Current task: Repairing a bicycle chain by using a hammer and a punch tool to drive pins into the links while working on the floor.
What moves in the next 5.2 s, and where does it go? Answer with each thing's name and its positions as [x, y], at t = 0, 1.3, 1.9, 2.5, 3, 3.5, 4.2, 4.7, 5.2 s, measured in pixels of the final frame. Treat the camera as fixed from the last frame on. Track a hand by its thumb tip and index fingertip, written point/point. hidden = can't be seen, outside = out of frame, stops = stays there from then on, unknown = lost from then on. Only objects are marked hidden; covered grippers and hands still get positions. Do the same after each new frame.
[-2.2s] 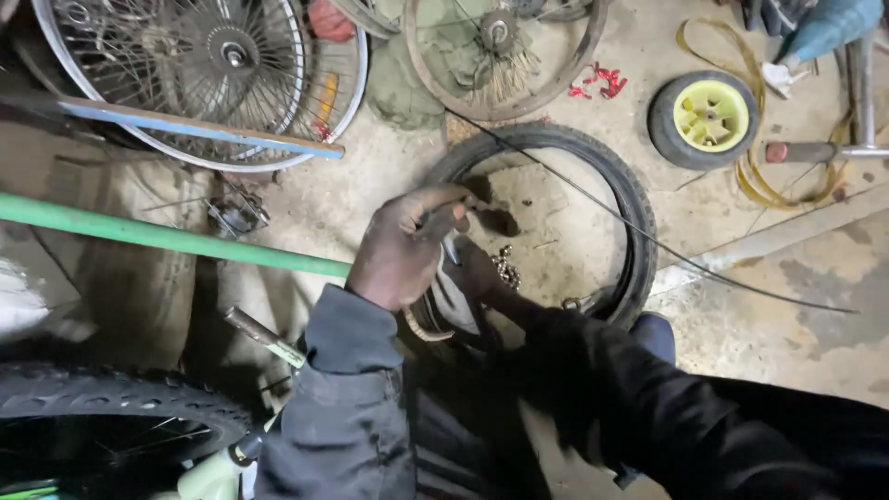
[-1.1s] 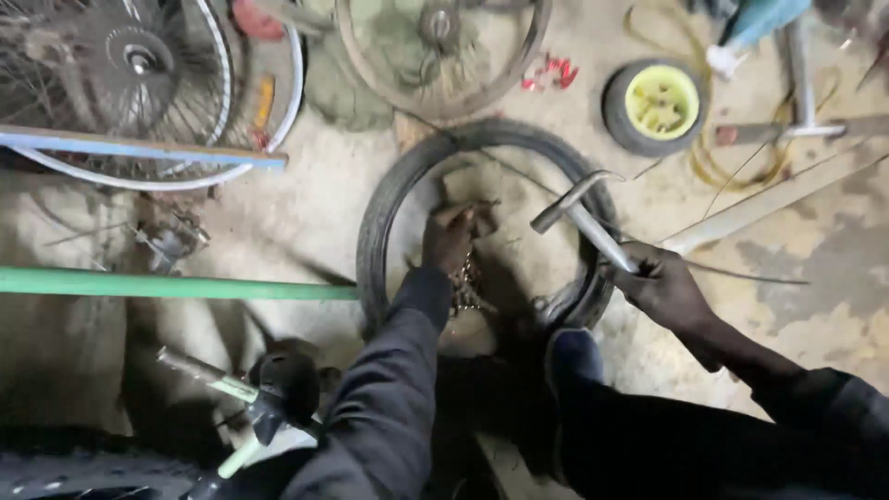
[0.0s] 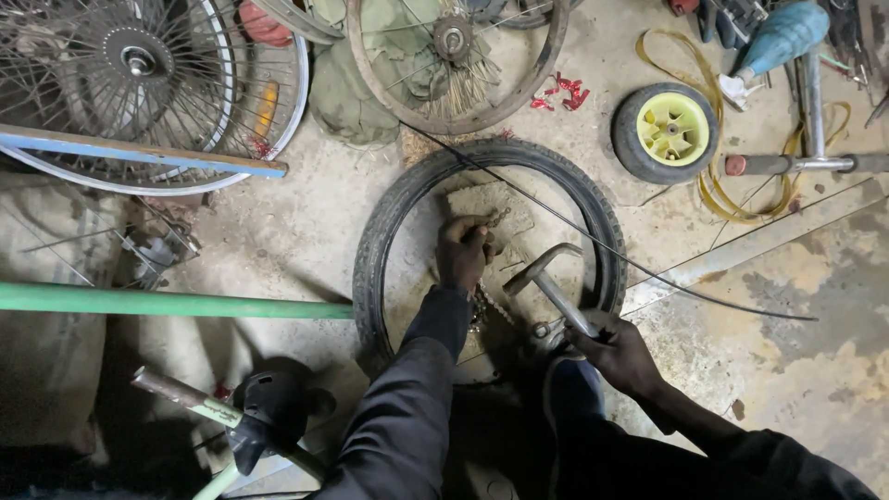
metal claw hammer: [567, 306] [543, 255] [542, 251] [554, 244] [563, 245] [566, 245] [542, 268] [552, 261] [605, 258]
left hand: [482, 228]/[488, 223] [485, 230]/[487, 232] [486, 229]/[484, 228] [460, 225]/[470, 232] [471, 229]/[473, 232] [481, 235]/[469, 240] [482, 234]/[484, 242] [486, 231]/[488, 240] [474, 232]/[475, 232]
right hand: [570, 334]/[567, 328] [546, 282]/[549, 255] [545, 276]/[544, 237] [551, 279]/[554, 238] [567, 276]/[569, 236] [566, 277]/[572, 239] [541, 290]/[538, 257] [557, 288]/[558, 259] [605, 296]/[606, 262]

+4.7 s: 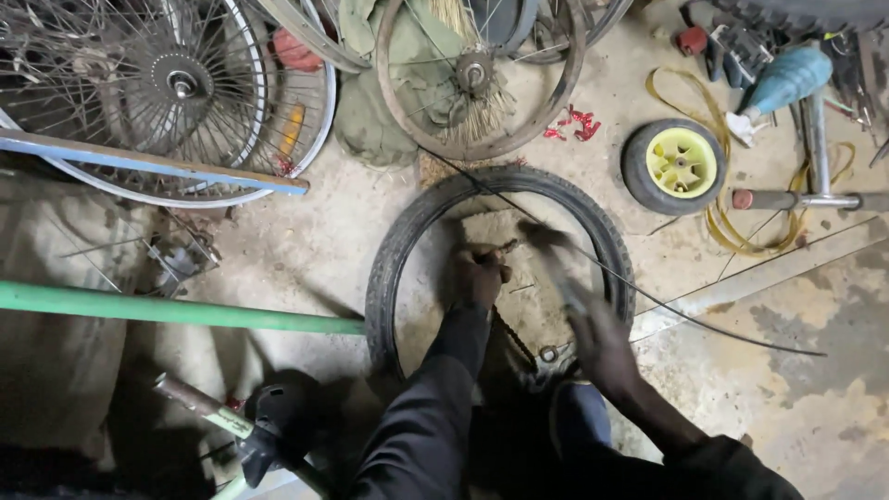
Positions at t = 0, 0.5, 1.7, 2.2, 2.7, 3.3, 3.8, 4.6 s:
metal claw hammer: [567, 285] [616, 283] [628, 287] stops
left hand: [498, 253]/[499, 261] [487, 253]/[487, 254] [487, 251]/[486, 247] [489, 250]/[488, 244] [495, 248]/[491, 244] [502, 248]/[505, 227] [515, 240]/[506, 233] [482, 235]/[481, 230]
right hand: [569, 311]/[571, 283] [614, 320]/[615, 288] [539, 249]/[532, 235] [518, 240]/[510, 236] [527, 241]/[517, 237] [521, 247]/[516, 237] [524, 237]/[524, 222] [517, 248]/[520, 231]

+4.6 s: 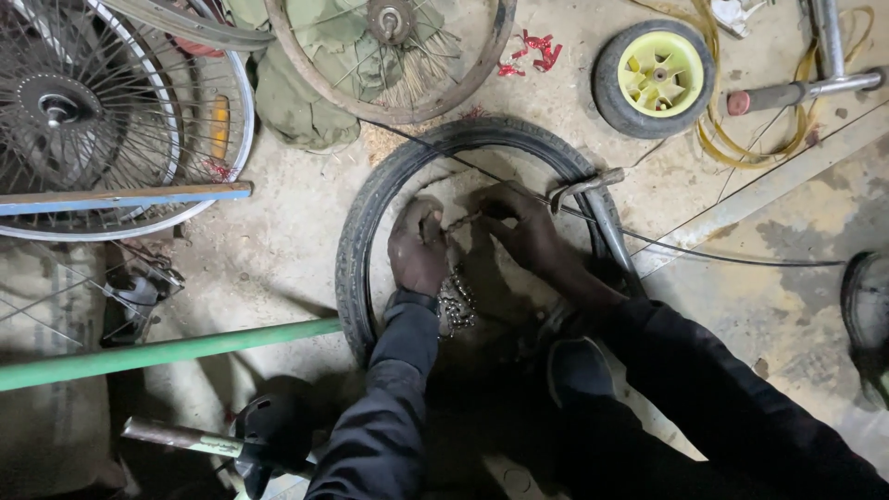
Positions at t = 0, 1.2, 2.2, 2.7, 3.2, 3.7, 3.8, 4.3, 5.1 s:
metal claw hammer: [614, 239] [614, 239] [614, 239] [614, 239] [614, 239] [611, 232] [614, 231] [610, 236] [545, 254]
left hand: [439, 209]/[438, 203] [461, 162]/[466, 169] [482, 187]/[482, 183] [476, 201]/[477, 200] [479, 202]/[482, 201] [475, 211]/[480, 211] [476, 210]/[479, 210] [472, 210]/[478, 203] [468, 213]/[479, 207]
right hand: [478, 218]/[477, 199] [480, 217]/[487, 217] [476, 223]/[487, 217] [477, 216]/[485, 217] [476, 220]/[485, 216] [602, 224]/[621, 208] [607, 238]/[630, 218] [600, 243]/[600, 214] [533, 258]/[538, 243]

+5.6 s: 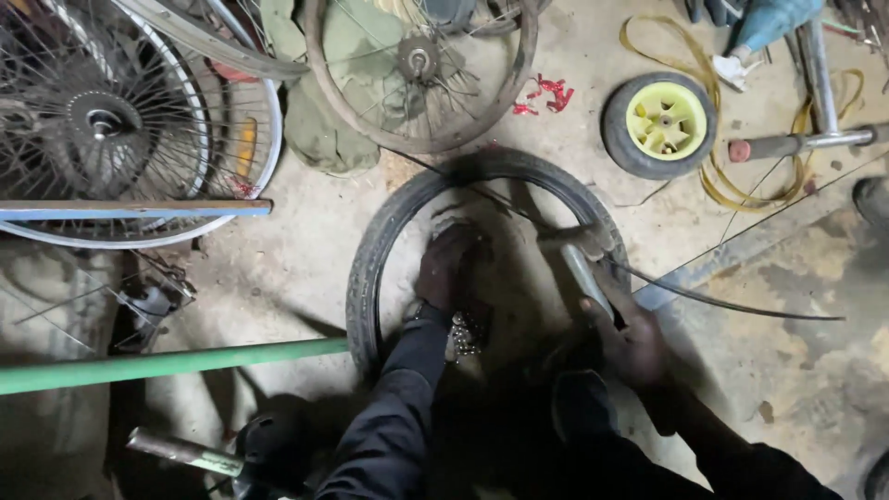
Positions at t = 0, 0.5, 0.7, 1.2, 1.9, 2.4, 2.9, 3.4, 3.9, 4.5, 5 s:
metal claw hammer: [594, 292] [567, 326] [557, 336] [546, 338] [565, 314] [569, 295] [569, 291] [546, 292] [570, 285] [619, 283] [588, 296]
left hand: [466, 235]/[478, 230] [476, 242]/[480, 239] [474, 241]/[486, 237] [478, 251]/[483, 233] [476, 253]/[490, 247] [470, 253]/[485, 245] [479, 254]/[488, 243] [462, 256]/[472, 240] [467, 263]/[469, 256] [474, 257]/[487, 254] [479, 252]/[482, 245]
right hand: [586, 302]/[593, 265] [561, 337]/[563, 310] [558, 349]/[551, 313] [550, 357]/[547, 319] [564, 338]/[569, 301] [568, 320]/[566, 285] [566, 317]/[559, 284] [545, 317]/[549, 272] [571, 317]/[578, 275] [609, 317]/[609, 260] [589, 312]/[597, 271]

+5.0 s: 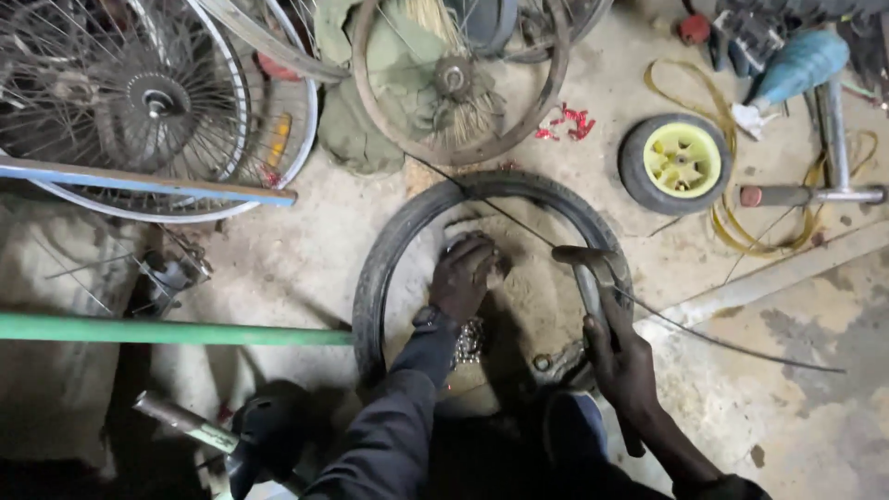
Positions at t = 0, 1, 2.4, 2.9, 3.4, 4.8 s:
metal claw hammer: [594, 308] [574, 329] [584, 383] stops
bicycle chain: [468, 339] [475, 332] [460, 455] outside outside [426, 435]
thin metal punch: [497, 254] [491, 250] [388, 341] outside outside [435, 384]
left hand: [492, 256]/[496, 250] [484, 248]/[491, 242] [363, 337]/[399, 315] unknown
right hand: [594, 324]/[605, 286] [576, 347]/[573, 319] [478, 401]/[429, 330] unknown

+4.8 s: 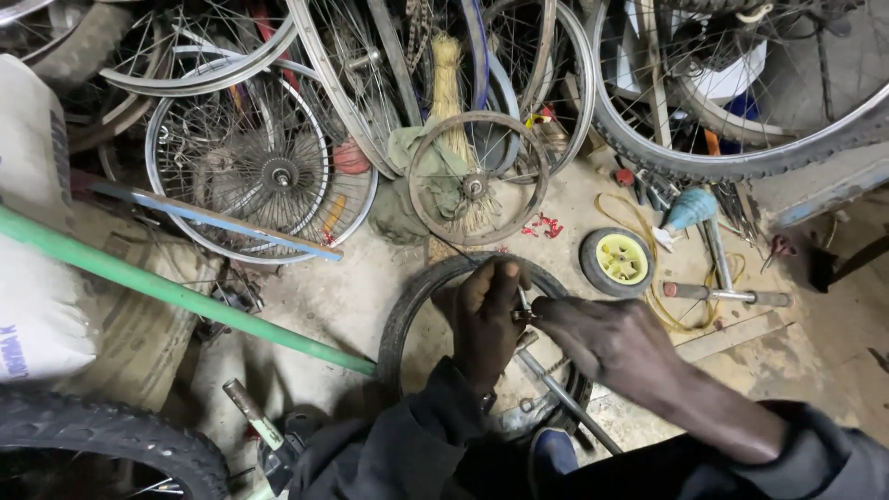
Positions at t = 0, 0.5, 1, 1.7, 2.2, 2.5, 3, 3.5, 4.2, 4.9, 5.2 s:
bicycle chain: [520, 319] [472, 374] [474, 380] [517, 335] [480, 377] [477, 383] [515, 365] [514, 338] [483, 383] [487, 382] [535, 287]
thin metal punch: [524, 299] [532, 321] [537, 339] [525, 313] [527, 331] [529, 345] [530, 352] [523, 317] [531, 314] [548, 297] [575, 272]
left hand: [510, 263]/[524, 287] [531, 292]/[533, 309] [541, 297]/[544, 323] [521, 278]/[526, 304] [536, 290]/[531, 321] [540, 304]/[543, 330] [539, 312]/[540, 335] [518, 278]/[531, 305] [527, 285]/[535, 296] [518, 270]/[541, 279] [539, 285]/[549, 276]
right hand: [555, 335]/[546, 329] [557, 350]/[545, 340] [567, 362]/[563, 353] [551, 344]/[541, 321] [560, 358]/[536, 342] [552, 364]/[541, 359] [551, 373]/[541, 370] [544, 338]/[536, 330] [549, 336]/[538, 326] [531, 320]/[527, 339] [546, 287]/[536, 284]

